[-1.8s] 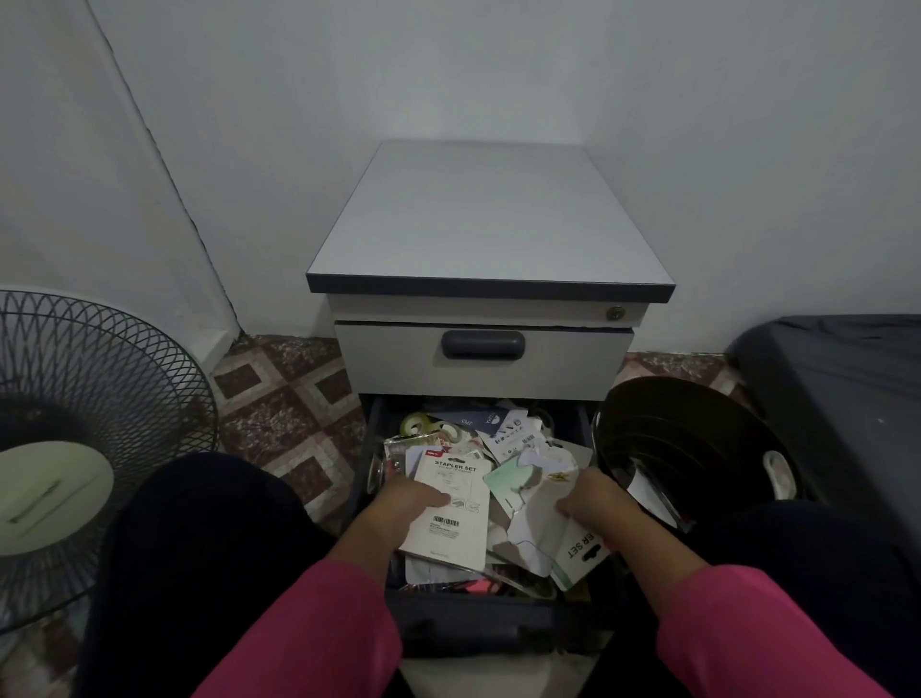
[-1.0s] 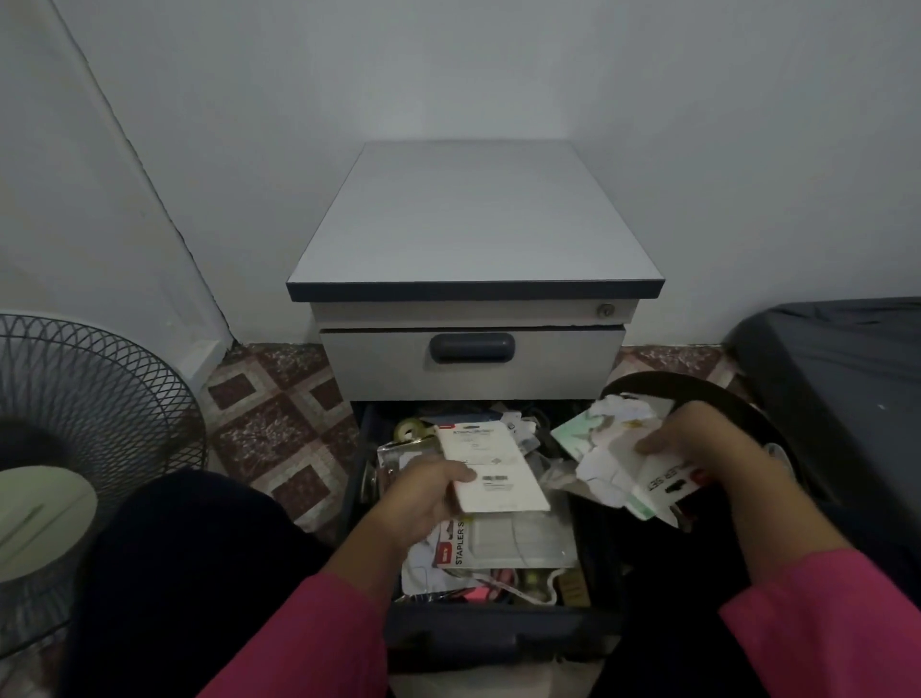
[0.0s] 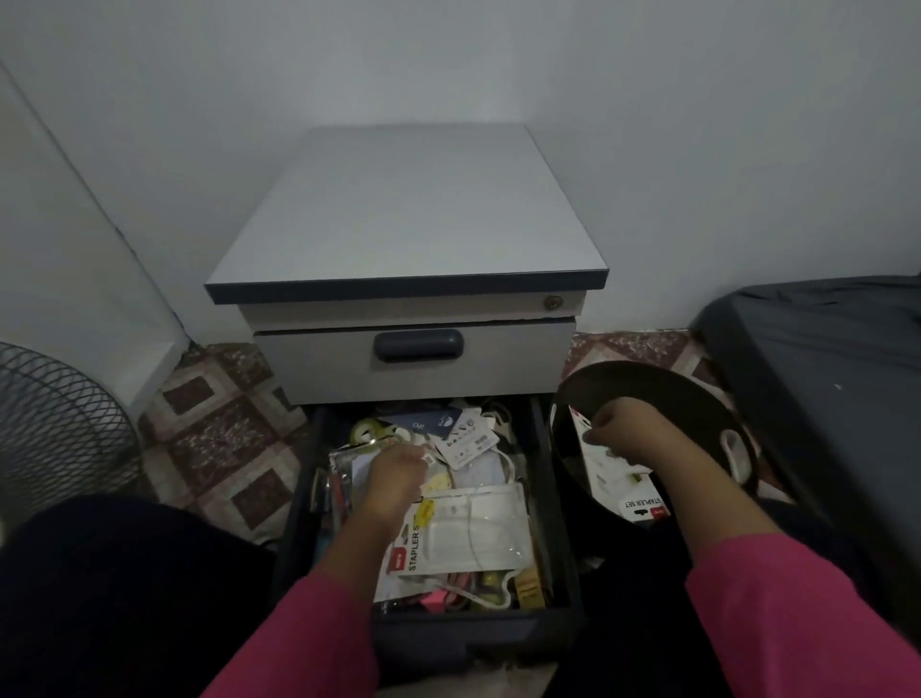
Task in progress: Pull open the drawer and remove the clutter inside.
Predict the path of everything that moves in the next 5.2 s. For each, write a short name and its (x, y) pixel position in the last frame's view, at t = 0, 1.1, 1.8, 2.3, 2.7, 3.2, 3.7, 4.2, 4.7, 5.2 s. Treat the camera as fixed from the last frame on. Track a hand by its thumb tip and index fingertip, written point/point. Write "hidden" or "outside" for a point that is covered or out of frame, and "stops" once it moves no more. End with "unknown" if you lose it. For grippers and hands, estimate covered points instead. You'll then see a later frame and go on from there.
clear stapler blister pack: (463, 530) (463, 490) (470, 499) (485, 479) (513, 467) (628, 445) (670, 434) hidden hidden hidden
lavender scissors packaging: (396, 568) (396, 568) (395, 544) (386, 533) (382, 503) (491, 488) (584, 459) (624, 462) stops
left hand: (422, 468)/(430, 454) (364, 498)/(341, 478) (402, 518)/(360, 496) (390, 522)/(387, 504) (364, 471)/(363, 482) (473, 452)/(476, 460) (571, 416)/(572, 419) (565, 453)/(576, 452) (441, 473)/(454, 472) (431, 432)/(428, 414)
right hand: (587, 440)/(602, 441) (470, 521)/(509, 459) (496, 507)/(497, 487) (504, 485)/(514, 477) (540, 450)/(550, 451) (651, 432)/(660, 426) (686, 420)/(705, 421) (648, 408)/(673, 423) (513, 434)/(516, 424) (483, 438)/(490, 423)

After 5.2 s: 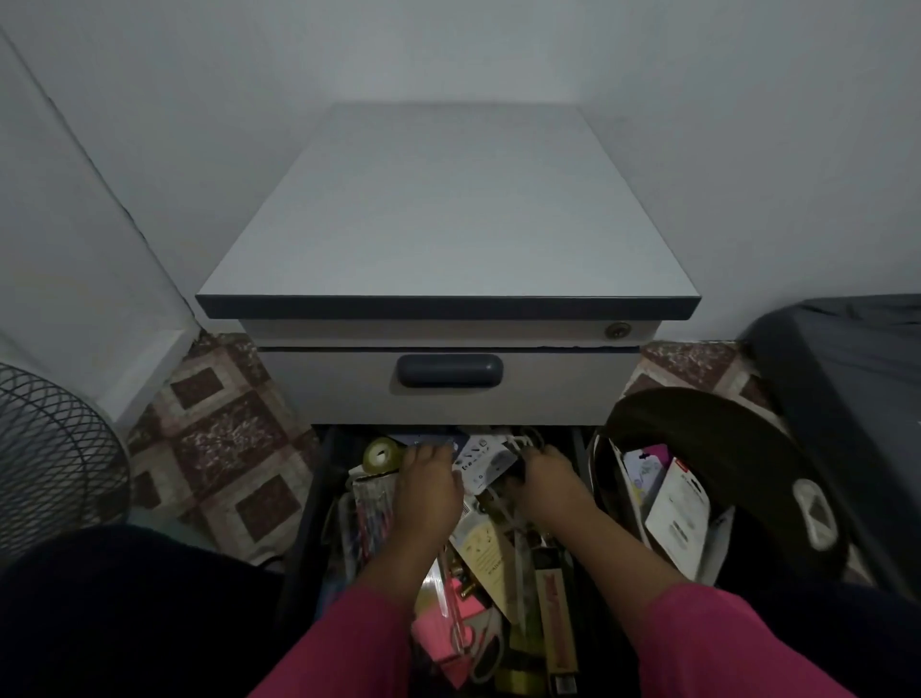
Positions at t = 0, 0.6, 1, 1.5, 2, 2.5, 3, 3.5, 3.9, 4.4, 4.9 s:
blue spoon card with clear wrapper: (432, 440) (462, 453) (471, 471) (468, 474) (466, 490) (451, 471) (397, 516) (400, 530) (405, 531) (383, 525) (409, 513)
white-edged clear plastic packaging: hidden hidden hidden hidden (501, 475) (500, 466) (503, 473) (489, 554) (488, 547) (534, 526) (679, 469)
white battery card: (484, 461) (483, 474) (500, 500) (501, 507) (491, 515) (470, 518) stops
left hand: (455, 463)/(451, 440) (462, 466)/(457, 428) (451, 459)/(448, 442) (452, 470)/(448, 450) (452, 460)/(454, 442) (410, 457)/(424, 441) (362, 517)/(371, 509) (381, 553)/(346, 536) (389, 537)/(376, 538) (355, 497)/(343, 516) (400, 472)/(390, 488)
right hand: (514, 474)/(521, 454) (487, 446)/(494, 432) unknown

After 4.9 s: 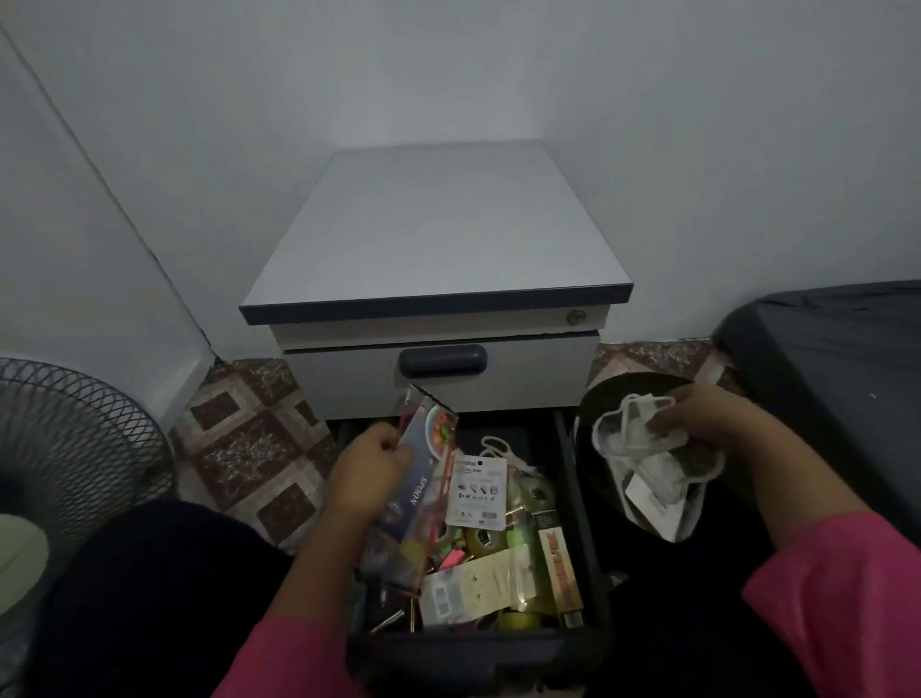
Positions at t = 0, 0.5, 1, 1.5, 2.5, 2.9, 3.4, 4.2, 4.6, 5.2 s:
blue spoon card with clear wrapper: (414, 486) (638, 468) (622, 485) (622, 485) (622, 485) (622, 485) (622, 485) hidden hidden hidden
white-edged clear plastic packaging: (643, 436) (673, 427) (672, 483) (672, 483) (672, 483) (672, 483) (672, 483) hidden hidden hidden
white battery card: (476, 491) (476, 491) (476, 491) (476, 491) (489, 490) (494, 497) (465, 488) hidden hidden hidden
yellow barcode card: (472, 587) (472, 587) (472, 587) (473, 591) (470, 498) (474, 502) (437, 486) (624, 463) hidden hidden
narrow gold package: (561, 571) (561, 571) (561, 571) (561, 571) (540, 590) (551, 587) (528, 529) (617, 439) stops
left hand: (405, 445)/(397, 457) (636, 406)/(633, 431) (504, 456)/(515, 454) (470, 547)/(459, 543) (463, 506)/(465, 495) (464, 515)/(456, 498) (431, 501)/(438, 494) (629, 464)/(616, 458) (537, 517)/(549, 514) (398, 545)/(394, 549)
right hand: (654, 437)/(660, 432) (667, 419)/(694, 423) (640, 423)/(657, 422) (528, 524)/(528, 517) (519, 538)/(544, 497) (505, 545)/(540, 496) (495, 492)/(518, 491) (659, 394)/(696, 411) (608, 430)/(634, 434) (532, 549)/(545, 535)

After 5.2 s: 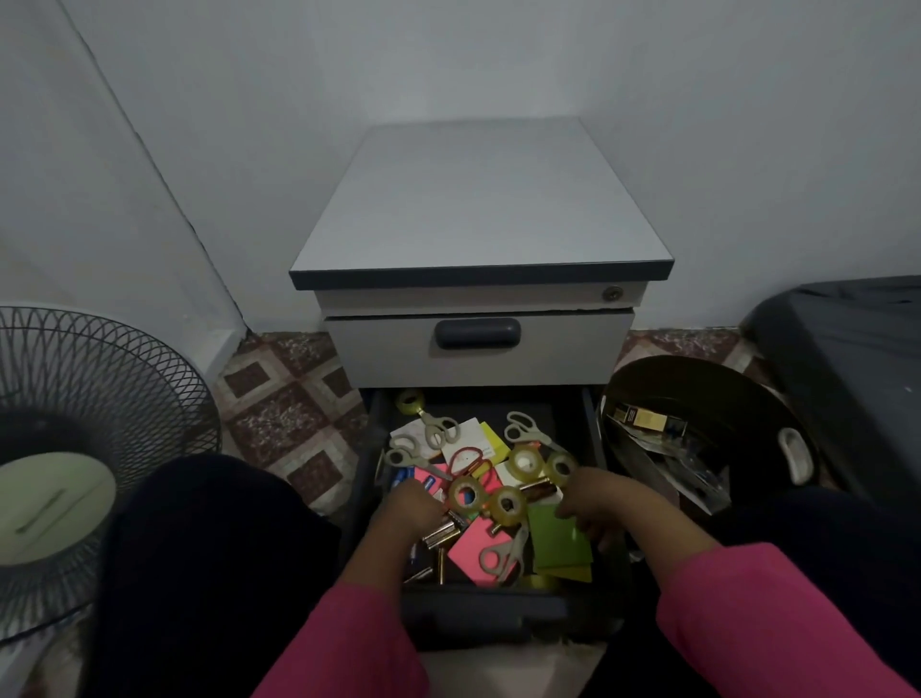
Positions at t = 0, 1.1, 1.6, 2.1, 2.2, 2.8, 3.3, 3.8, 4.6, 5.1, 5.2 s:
long blue plastic package: hidden (398, 494) (424, 478) (425, 447) (441, 435) (452, 448) (485, 425) (646, 453) (619, 442) stops
left hand: (430, 506)/(424, 510) (415, 531)/(388, 496) (415, 509)/(390, 477) (432, 456)/(404, 443) (441, 439)/(422, 429) (454, 485)/(449, 467) (502, 450)/(501, 440) (667, 416)/(674, 402) (459, 491)/(475, 497) (466, 505)/(484, 509) (466, 505)/(484, 508)
right hand: (559, 516)/(570, 505) (528, 572)/(523, 561) (520, 549)/(516, 540) (547, 485)/(541, 474) (578, 453)/(570, 441) (603, 421)/(599, 412) (623, 403)/(618, 397) (699, 397)/(697, 404) (564, 497)/(558, 491) (550, 501)/(551, 502) (555, 493)/(557, 492)

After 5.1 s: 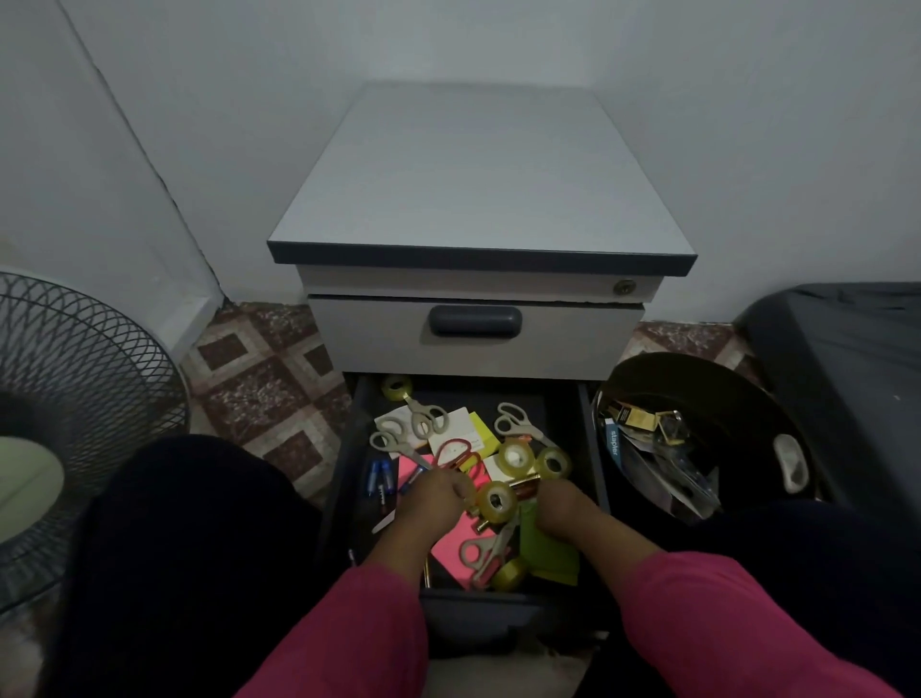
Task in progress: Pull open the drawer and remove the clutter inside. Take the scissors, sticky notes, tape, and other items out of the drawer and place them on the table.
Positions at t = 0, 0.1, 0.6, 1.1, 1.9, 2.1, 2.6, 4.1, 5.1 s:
white sticky note pad with logo: (497, 469) (497, 469) (497, 469) (509, 474) (517, 442) (510, 443) (484, 421) (509, 419) (530, 300)
white sticky note pad: (456, 432) (456, 432) (456, 432) (456, 432) (456, 432) (456, 432) (456, 432) (485, 441) (485, 339)
red-handled scissors: (456, 456) (456, 456) (456, 456) (456, 456) (456, 456) (456, 456) hidden (404, 425) (418, 304)
cream-handled scissors: (390, 439) (390, 439) (390, 439) (390, 439) (390, 439) (390, 439) (390, 439) (390, 422) (422, 230)
left hand: (453, 501)/(473, 508) (453, 501)/(473, 507) (460, 501)/(471, 508) (456, 498)/(472, 506) (433, 452)/(432, 425) (436, 473)/(453, 443) (438, 479)/(446, 457) (417, 445)/(398, 441) (426, 317)/(427, 315)
right hand: (541, 500)/(541, 500) (546, 492)/(547, 490) (542, 497)/(543, 493) (537, 503)/(545, 493) (551, 448)/(549, 436) (543, 450)/(542, 438) (513, 439)/(510, 429) (513, 438)/(513, 439) (548, 335)/(539, 315)

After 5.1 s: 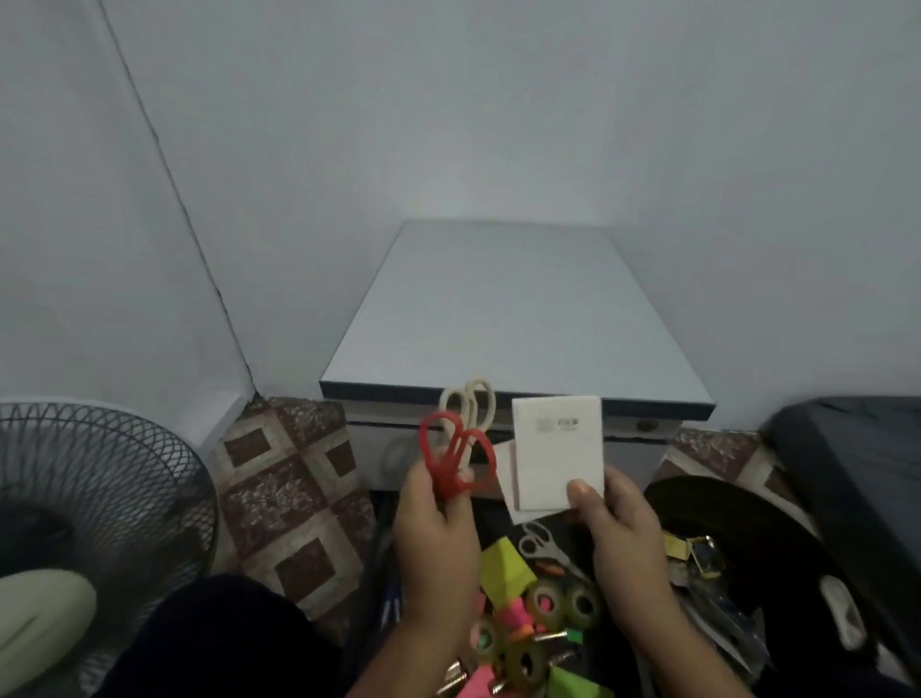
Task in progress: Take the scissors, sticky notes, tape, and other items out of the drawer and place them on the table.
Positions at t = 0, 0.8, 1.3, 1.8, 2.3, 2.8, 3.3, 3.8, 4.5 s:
white sticky note pad with logo: (558, 452) (572, 265) (563, 265) (560, 267) (561, 269) (546, 267) (552, 267) (551, 267) (556, 278)
white sticky note pad: (515, 486) (535, 297) (535, 297) (535, 297) (535, 297) (518, 287) (522, 286) (522, 285) (529, 294)
red-handled scissors: (455, 458) (494, 276) (453, 240) (462, 256) (467, 264) stops
cream-handled scissors: (468, 410) (482, 281) (486, 272) stops
left hand: (461, 467)/(463, 467) (461, 286)/(460, 281) (440, 262)/(418, 243) (443, 282)/(455, 277) (449, 279)/(461, 278) (449, 277)/(458, 278) (465, 276)/(466, 286) (468, 274)/(466, 284) (449, 329)/(446, 310)
right hand: (576, 484)/(567, 463) (580, 282)/(583, 290) (584, 267)/(583, 278) (577, 267)/(577, 277) (568, 263)/(588, 270) (512, 294)/(529, 282) (520, 289)/(533, 281) (520, 293)/(533, 279) (525, 337)/(528, 323)

